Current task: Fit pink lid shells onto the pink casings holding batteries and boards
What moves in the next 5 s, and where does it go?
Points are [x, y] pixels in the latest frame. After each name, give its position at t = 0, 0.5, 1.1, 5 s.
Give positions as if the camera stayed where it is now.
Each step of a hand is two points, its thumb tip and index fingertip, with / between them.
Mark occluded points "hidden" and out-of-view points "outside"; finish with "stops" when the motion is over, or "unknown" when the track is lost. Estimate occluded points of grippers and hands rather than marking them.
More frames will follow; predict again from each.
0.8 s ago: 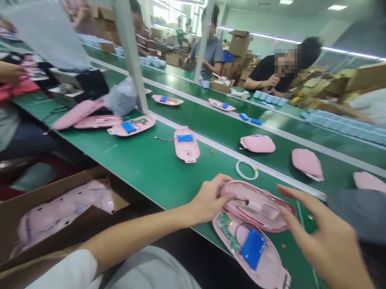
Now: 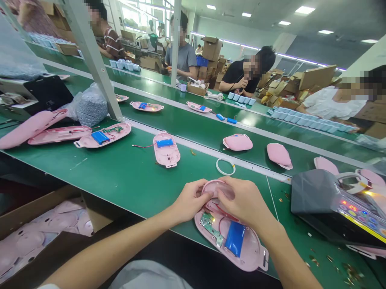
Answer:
pink lid shell with red wires: [222, 197] [226, 195] [231, 196] [235, 140]
pink casing with battery and board: [147, 106] [147, 106] [147, 106] [225, 211]
left hand: [218, 193]/[218, 193] [229, 189]/[224, 187] [229, 191]/[232, 186] [239, 218]/[221, 204]
right hand: [222, 189]/[218, 186] [385, 249]/[352, 246] [279, 213]/[271, 216] unknown

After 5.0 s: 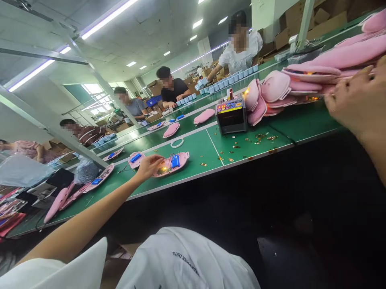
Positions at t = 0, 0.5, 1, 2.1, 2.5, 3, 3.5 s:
pink lid shell with red wires: hidden hidden [219, 184] [163, 159] [157, 160] [162, 157] [164, 159]
pink casing with battery and board: [171, 165] [170, 165] [161, 164] [158, 167] stops
left hand: [165, 159]/[164, 162] [161, 156]/[162, 158] [151, 158]/[153, 160] [149, 158]/[151, 156] [150, 156]/[154, 157] [152, 157]/[154, 158] [151, 160]/[153, 160]

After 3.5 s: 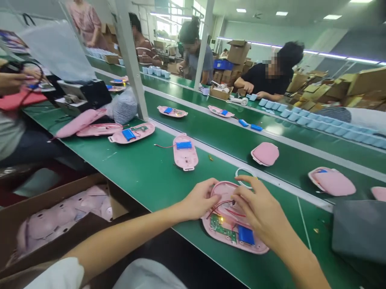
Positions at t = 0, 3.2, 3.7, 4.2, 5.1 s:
pink lid shell with red wires: [232, 201] hidden [253, 143] stops
pink lid shell with red wires: hidden hidden hidden outside [278, 235]
pink casing with battery and board: [172, 112] hidden hidden [234, 227] [237, 233]

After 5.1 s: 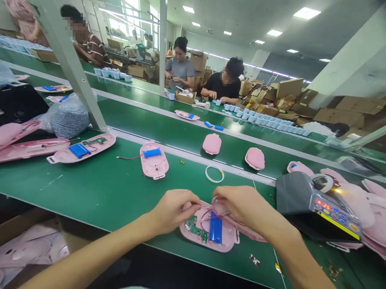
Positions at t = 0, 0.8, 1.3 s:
pink lid shell with red wires: [238, 218] [201, 204] [212, 197]
left hand: [198, 205]/[201, 209] [198, 199]/[197, 198] [201, 194]/[194, 196]
right hand: [224, 199]/[219, 203] [201, 195]/[193, 183] [331, 224]/[314, 225]

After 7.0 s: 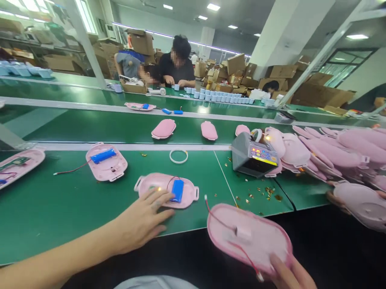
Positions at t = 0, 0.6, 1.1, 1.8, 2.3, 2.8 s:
pink lid shell with red wires: hidden [210, 188] [206, 178] [166, 172] [173, 172] [173, 172]
pink casing with battery and board: [167, 191] [171, 191] [179, 191] [175, 192] stops
left hand: [165, 226]/[174, 209] [160, 189]/[165, 181] [164, 179]/[168, 184] [160, 174]/[159, 165] [160, 171]/[162, 173] [161, 169]/[163, 163]

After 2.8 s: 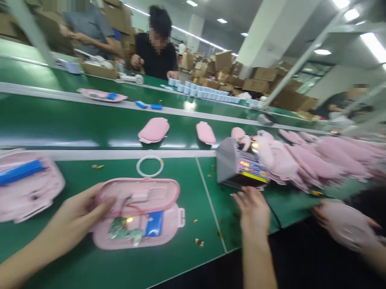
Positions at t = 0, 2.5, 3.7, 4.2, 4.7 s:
pink lid shell with red wires: [139, 197] hidden hidden [142, 133] [142, 133]

